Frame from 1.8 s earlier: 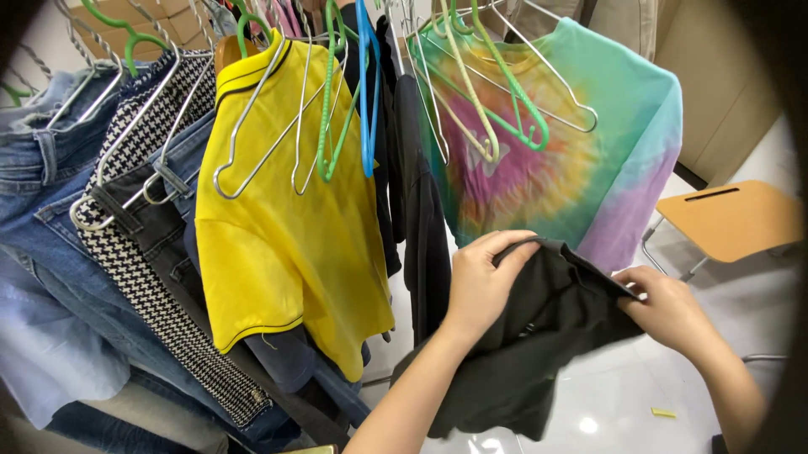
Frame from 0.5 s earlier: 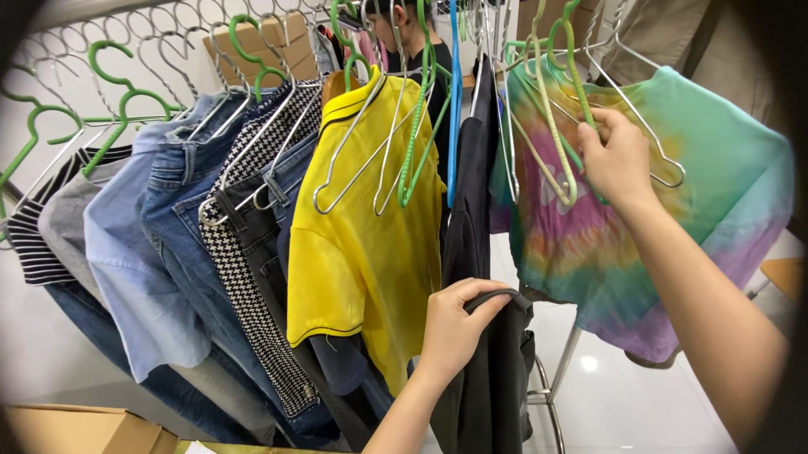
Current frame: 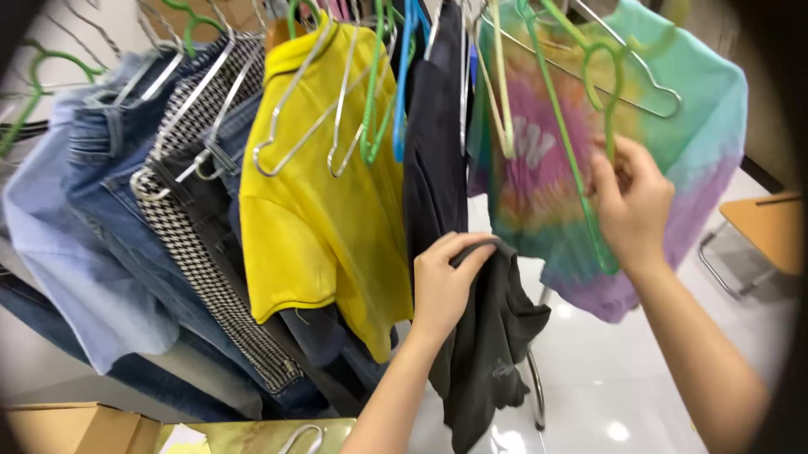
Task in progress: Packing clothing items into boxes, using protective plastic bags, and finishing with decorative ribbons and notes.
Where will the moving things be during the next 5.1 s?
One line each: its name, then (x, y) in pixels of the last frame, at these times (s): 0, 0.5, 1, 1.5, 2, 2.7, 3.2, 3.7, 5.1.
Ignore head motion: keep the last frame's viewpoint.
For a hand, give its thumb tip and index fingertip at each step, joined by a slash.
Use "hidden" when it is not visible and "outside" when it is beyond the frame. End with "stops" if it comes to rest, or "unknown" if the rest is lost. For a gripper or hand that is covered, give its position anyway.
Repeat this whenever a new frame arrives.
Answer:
dark grey T-shirt: (486, 338) (517, 342) (511, 366) (487, 362) (470, 340) (484, 353) (506, 347) (545, 365) (505, 366)
green plastic hanger: (574, 113) (665, 212) (686, 263) (536, 249) (528, 291) (538, 278) (589, 279) (601, 295) (491, 297)
left hand: (488, 246)/(497, 239) (513, 261)/(520, 255) (521, 271)/(531, 265) (474, 264)/(476, 260) (455, 262)/(454, 255) (439, 267)/(438, 261) (430, 287)/(436, 299) (470, 319)/(471, 314) (422, 310)/(419, 303)
right hand: (597, 156)/(596, 140) (765, 264)/(718, 275) (671, 246)/(649, 266) (588, 255)/(562, 270) (579, 272)/(554, 234) (583, 262)/(578, 279) (643, 248)/(634, 268) (620, 260)/(608, 270) (659, 346)/(642, 338)

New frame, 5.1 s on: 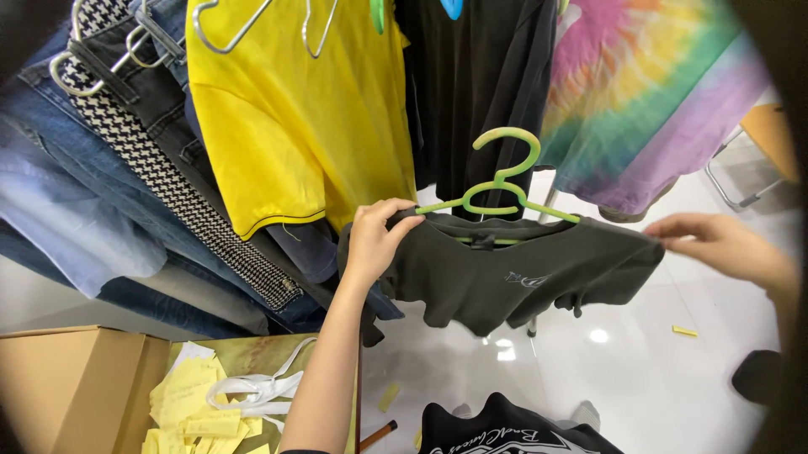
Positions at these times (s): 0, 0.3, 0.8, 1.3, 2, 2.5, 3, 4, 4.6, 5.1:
dark grey T-shirt: (505, 271) (529, 274) (646, 333) (658, 241) (577, 69) (546, 80) (546, 136) hidden hidden hidden
green plastic hanger: (495, 199) (519, 202) (663, 217) (691, 40) outside outside hidden hidden hidden hidden
left hand: (421, 215)/(418, 209) (444, 216)/(440, 212) (567, 224)/(563, 210) (484, 188)/(497, 185) (472, 178)/(492, 183) (477, 200)/(494, 207) (435, 312)/(446, 311) outside outside outside

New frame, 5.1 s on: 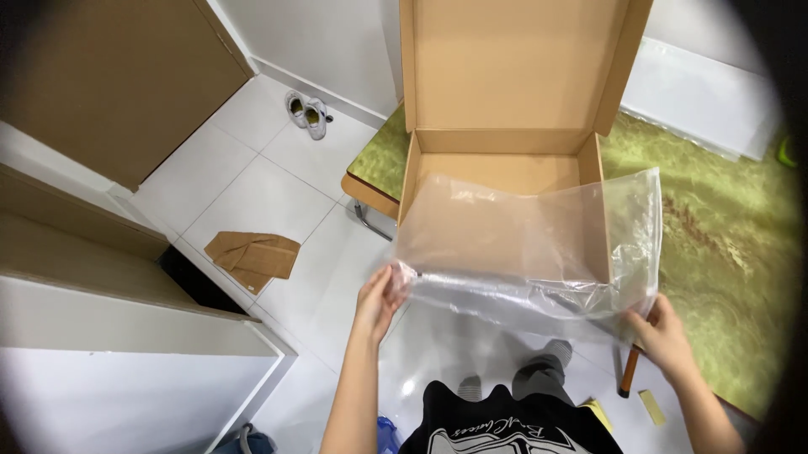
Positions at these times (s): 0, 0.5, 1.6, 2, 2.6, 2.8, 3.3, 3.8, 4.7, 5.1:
clear plastic bag: (530, 252) (532, 238) (521, 257) (520, 259) (560, 276) (584, 280) (585, 280) (547, 243) (589, 265) (585, 248)
left hand: (391, 269)/(395, 264) (406, 234)/(409, 252) (382, 235)/(380, 232) (384, 240)/(385, 241) (490, 232)/(486, 214) (548, 224)/(548, 228) (551, 233)/(559, 248) (503, 161)/(503, 188) (519, 236)/(505, 230) (509, 254)/(504, 261)
right hand: (627, 311)/(635, 294) (646, 244)/(636, 246) (645, 240)/(640, 241) (637, 209)/(627, 214) (591, 229)/(581, 237) (579, 237)/(567, 235) (590, 216)/(580, 217) (650, 294)/(632, 295) (713, 226)/(702, 231) (726, 263)/(673, 258)

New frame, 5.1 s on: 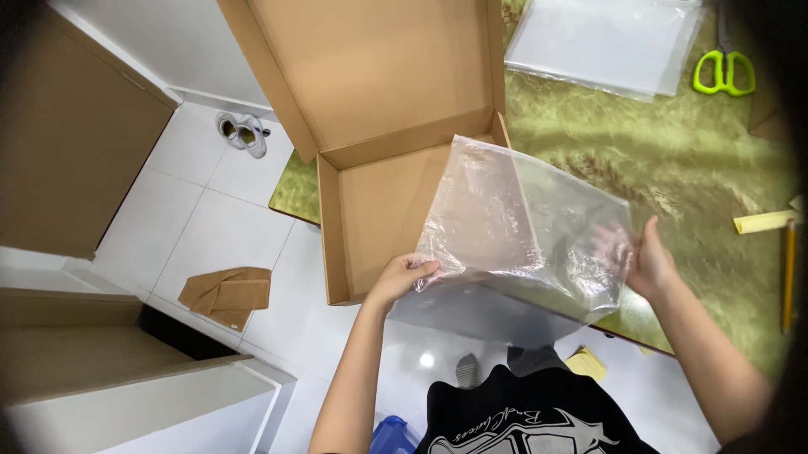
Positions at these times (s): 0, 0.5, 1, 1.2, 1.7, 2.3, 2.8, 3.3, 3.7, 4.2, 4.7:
clear plastic bag: (511, 240) (517, 263) (550, 269) (560, 251) (522, 262) (511, 261) (573, 268) (681, 217) (632, 164) (645, 145) (641, 146)
left hand: (439, 264)/(437, 271) (440, 259)/(427, 270) (411, 225)/(413, 226) (404, 225)/(411, 198) (426, 248)/(431, 244) (419, 243)/(417, 232) (470, 238)/(475, 235) (592, 163)/(559, 127) (565, 149)/(527, 127) (588, 129)/(580, 98) (589, 131)/(586, 102)
right hand: (654, 217)/(607, 220) (595, 330)/(587, 323) (740, 248)/(728, 245) (732, 236)/(766, 178) (618, 234)/(643, 193) (603, 258)/(600, 246) (678, 267)/(709, 229) (806, 244)/outside (716, 190)/(727, 159) (603, 120)/(614, 92) (592, 134)/(598, 108)

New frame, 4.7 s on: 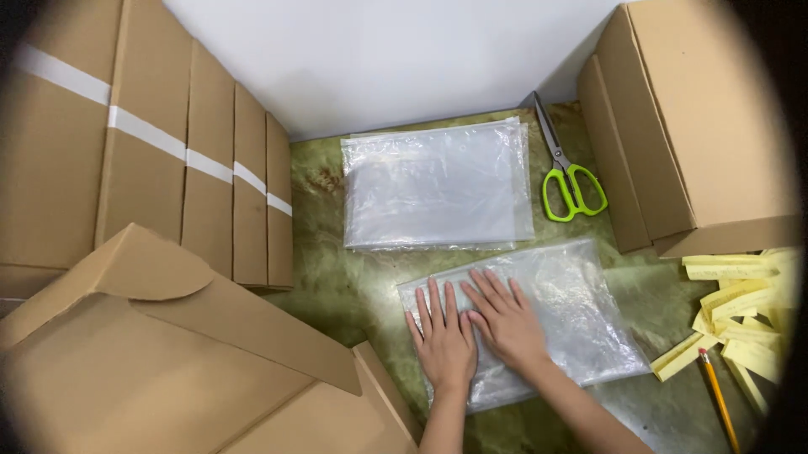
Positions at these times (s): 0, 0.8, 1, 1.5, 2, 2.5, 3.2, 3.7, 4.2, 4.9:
left hand: (465, 313)/(447, 282) (480, 311)/(457, 279) (492, 318)/(479, 281) (498, 312)/(482, 278) (493, 320)/(477, 279) (469, 307)/(453, 278) (478, 347)/(462, 317) (480, 339)/(462, 316) (477, 311)/(460, 280) (420, 314)/(392, 305)
right hand: (469, 314)/(463, 281) (532, 283)/(537, 248) (480, 316)/(478, 281) (559, 291)/(566, 252) (474, 315)/(471, 282) (570, 278)/(577, 244) (493, 359)/(488, 324) (571, 325)/(575, 290) (509, 292)/(506, 257) (602, 313)/(630, 276)

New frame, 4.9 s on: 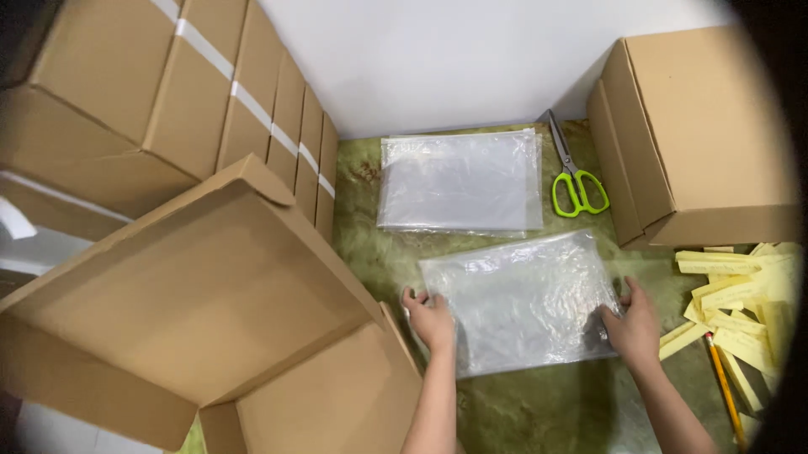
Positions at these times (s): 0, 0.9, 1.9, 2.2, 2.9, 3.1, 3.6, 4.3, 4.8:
clear plastic bag: (520, 305) (558, 301) (455, 179) (456, 182) (453, 187) (452, 180) (459, 187) (458, 190) (456, 174)
left hand: (436, 295)/(411, 287) (482, 262)/(473, 228) (390, 211)/(363, 211) (412, 240)/(396, 242) (402, 232)/(382, 232) (396, 221)/(378, 210) (392, 225)/(371, 225) (393, 238)/(375, 250) (442, 224)/(444, 231)
right hand: (602, 306)/(629, 275) (590, 282)/(581, 270) (475, 216)/(478, 217) (471, 209)/(473, 213) (540, 220)/(547, 222) (541, 221)/(545, 214) (544, 233)/(552, 224) (544, 240)/(553, 228) (543, 221)/(552, 206)

